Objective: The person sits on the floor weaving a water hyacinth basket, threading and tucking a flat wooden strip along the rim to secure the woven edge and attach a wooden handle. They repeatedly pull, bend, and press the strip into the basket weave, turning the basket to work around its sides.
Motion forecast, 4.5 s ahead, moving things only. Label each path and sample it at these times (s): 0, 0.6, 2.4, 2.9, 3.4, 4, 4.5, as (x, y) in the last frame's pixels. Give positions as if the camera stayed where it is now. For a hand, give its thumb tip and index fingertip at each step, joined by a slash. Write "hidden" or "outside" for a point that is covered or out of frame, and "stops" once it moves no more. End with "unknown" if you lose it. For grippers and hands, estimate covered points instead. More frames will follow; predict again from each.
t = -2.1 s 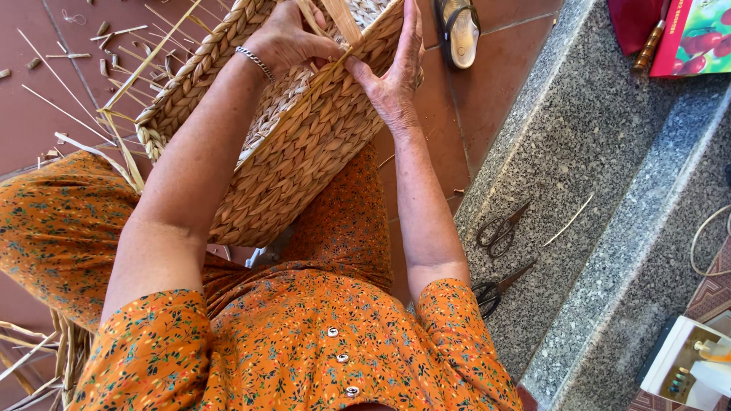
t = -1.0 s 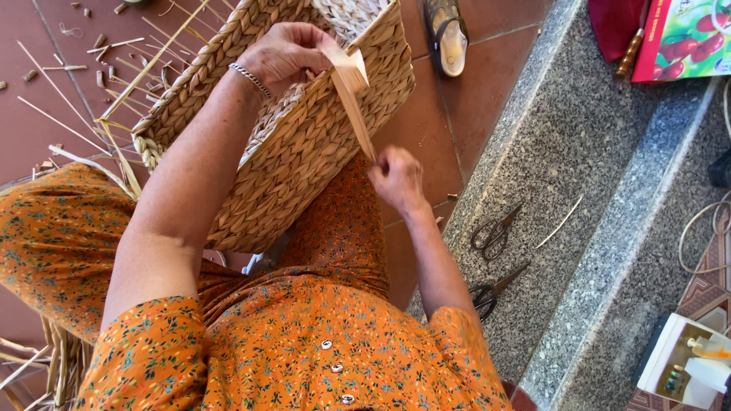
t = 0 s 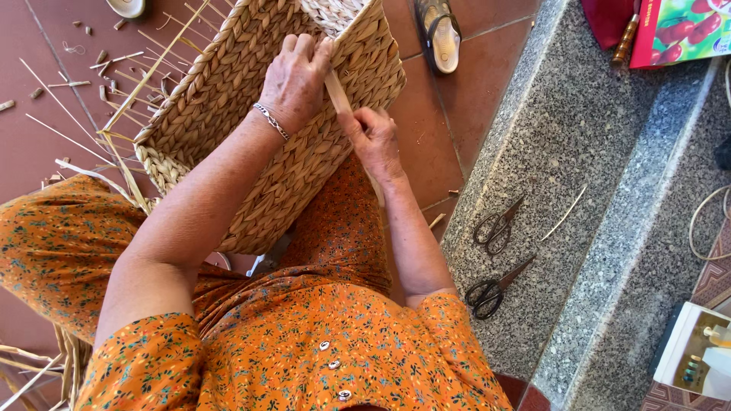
flat tan weaving strip: (354, 135) (344, 133) hidden (258, 24) (277, 28) (297, 26) (291, 27)
left hand: (319, 73)/(327, 43) (332, 65)/(322, 56) unknown
right hand: (338, 115)/(346, 121) (341, 131)/(349, 154) (316, 84)/outside (315, 84)/outside (311, 85)/outside stops

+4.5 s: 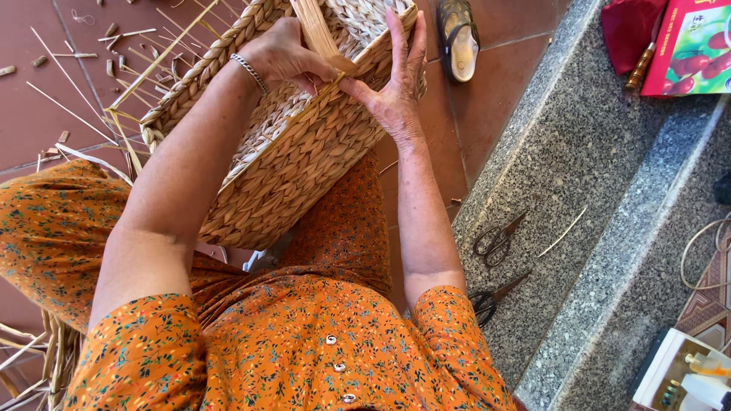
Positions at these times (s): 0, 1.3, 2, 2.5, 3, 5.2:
flat tan weaving strip: (312, 21) (303, 42) (364, 142) (357, 138) (358, 138) (288, 25)
left hand: (333, 74)/(330, 60) (339, 63)/(336, 65) (330, 74)/(335, 64) (331, 85)/(332, 66) (334, 89)/(336, 74) outside/(241, 15)
right hand: (327, 84)/(392, 1) (364, 112)/(368, 117) (400, 209)/(405, 201) (347, 122)/(362, 138) (357, 137)/(358, 160) (341, 89)/(341, 66)

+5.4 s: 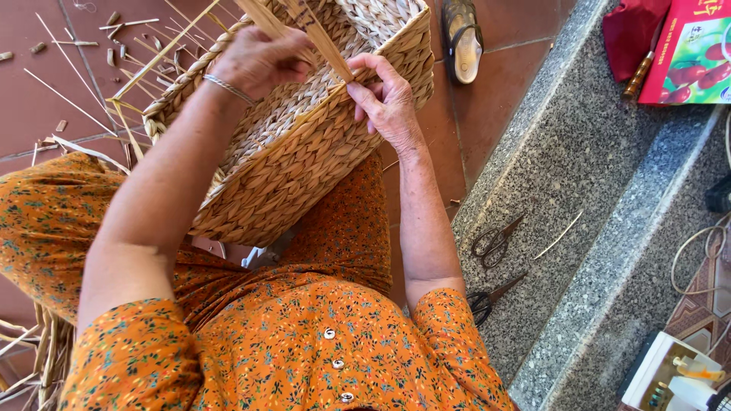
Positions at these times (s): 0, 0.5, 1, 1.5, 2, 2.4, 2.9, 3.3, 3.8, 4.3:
flat tan weaving strip: (303, 17) (305, 24) (322, 19) (318, 20) (340, 69) (368, 154) (364, 147) (348, 138) (350, 125) (352, 127)
left hand: (302, 38)/(307, 43) (337, 72)/(341, 59) (343, 72)/(342, 47) (341, 75)/(340, 59) (333, 88)/(336, 69) (333, 87)/(334, 73) (330, 87)/(341, 70) (327, 107)/(336, 83) (320, 89)/(320, 84) (319, 101)/(316, 97)
right hand: (348, 88)/(350, 65) (348, 89)/(350, 66) (346, 84)/(379, 47) (345, 91)/(352, 90) (376, 162)/(376, 162) (401, 232)/(406, 228) (350, 126)/(353, 124) (340, 133)/(347, 149) (343, 127)/(349, 143) (347, 131)/(346, 143)

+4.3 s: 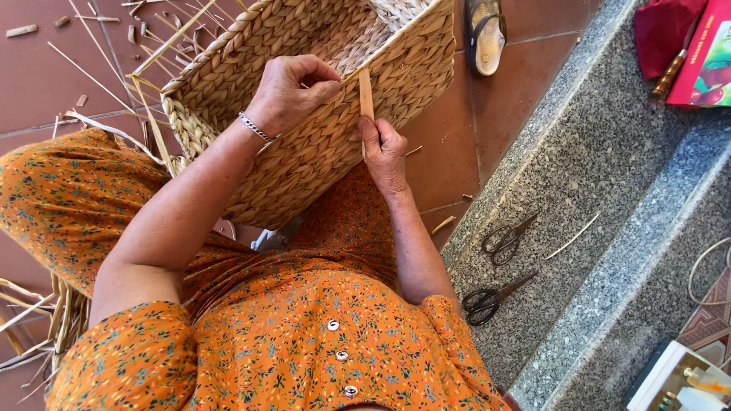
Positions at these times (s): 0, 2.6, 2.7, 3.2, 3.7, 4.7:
flat tan weaving strip: (368, 114) (302, 18) (312, 18) (317, 21) (322, 22) (327, 18)
left hand: (335, 85)/(333, 82) outside outside/(272, 4) (339, 57)/(343, 47) (342, 68)/(350, 51) (349, 67)/(352, 56)
right hand: (362, 119)/(360, 131) (357, 82)/(363, 47) (358, 82)/(364, 48) (357, 82)/(364, 50) (357, 83)/(364, 50) (356, 83)/(378, 67)

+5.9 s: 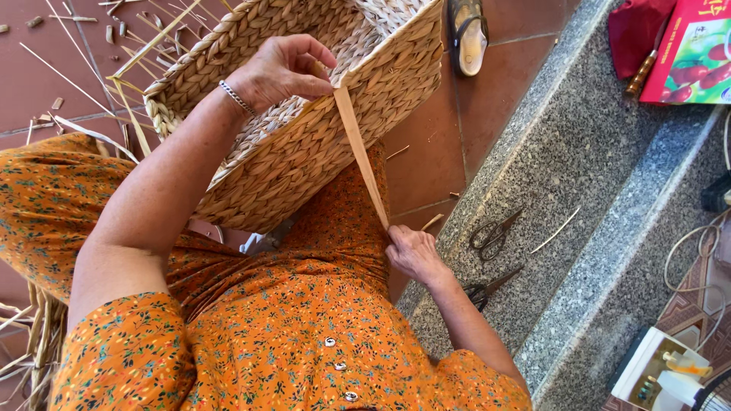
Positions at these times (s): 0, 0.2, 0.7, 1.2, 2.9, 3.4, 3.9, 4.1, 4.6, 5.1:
flat tan weaving strip: (362, 158) (360, 153) (346, 177) (344, 177) hidden (283, 26) (294, 27) (304, 29) (294, 32) (310, 62)
left hand: (329, 85)/(333, 66) (324, 76)/(338, 58) (320, 100)/(335, 59) (329, 87)/(328, 72) unknown
right hand: (393, 244)/(393, 238) (382, 236)/(388, 220) (335, 149)/(344, 163) (335, 155)/(342, 171) (334, 90)/(338, 61) (336, 92)/(343, 59) (335, 94)/(342, 61) (335, 96)/(342, 61) (336, 93)/(358, 77) (347, 127)/(350, 132)

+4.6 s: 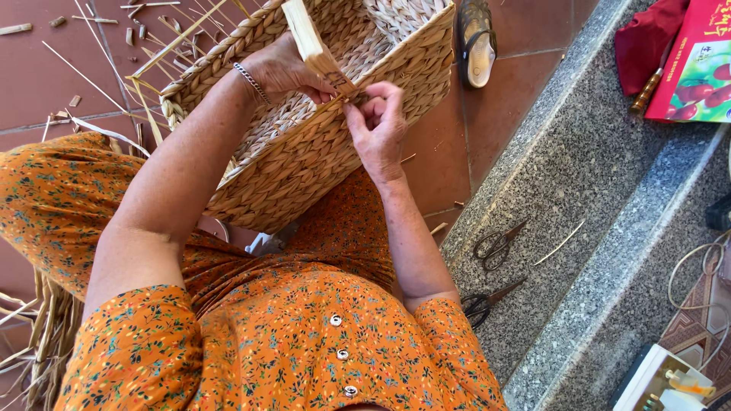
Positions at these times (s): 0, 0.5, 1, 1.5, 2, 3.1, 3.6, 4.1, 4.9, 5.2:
flat tan weaving strip: (308, 40) (322, 69) (352, 158) (349, 162) (345, 182) (269, 40) (276, 48) (271, 45) (299, 43) (304, 44)
left hand: (334, 86)/(338, 67) (330, 101)/(334, 80) (329, 95)/(329, 74) (330, 89)/(335, 70) (324, 114)/(329, 92) (315, 78)/(318, 92) (262, 10)/(259, 5) (234, 16)/(228, 25) (330, 97)/(325, 77) (325, 90)/(329, 67)
right hand: (347, 100)/(368, 85) (356, 133)/(358, 138) (375, 244)/(379, 243) (349, 158)/(349, 151) (340, 171)/(349, 186) (341, 97)/(343, 73) (333, 104)/(336, 79) (335, 106)/(340, 80) (334, 109)/(340, 74) (331, 109)/(350, 64)

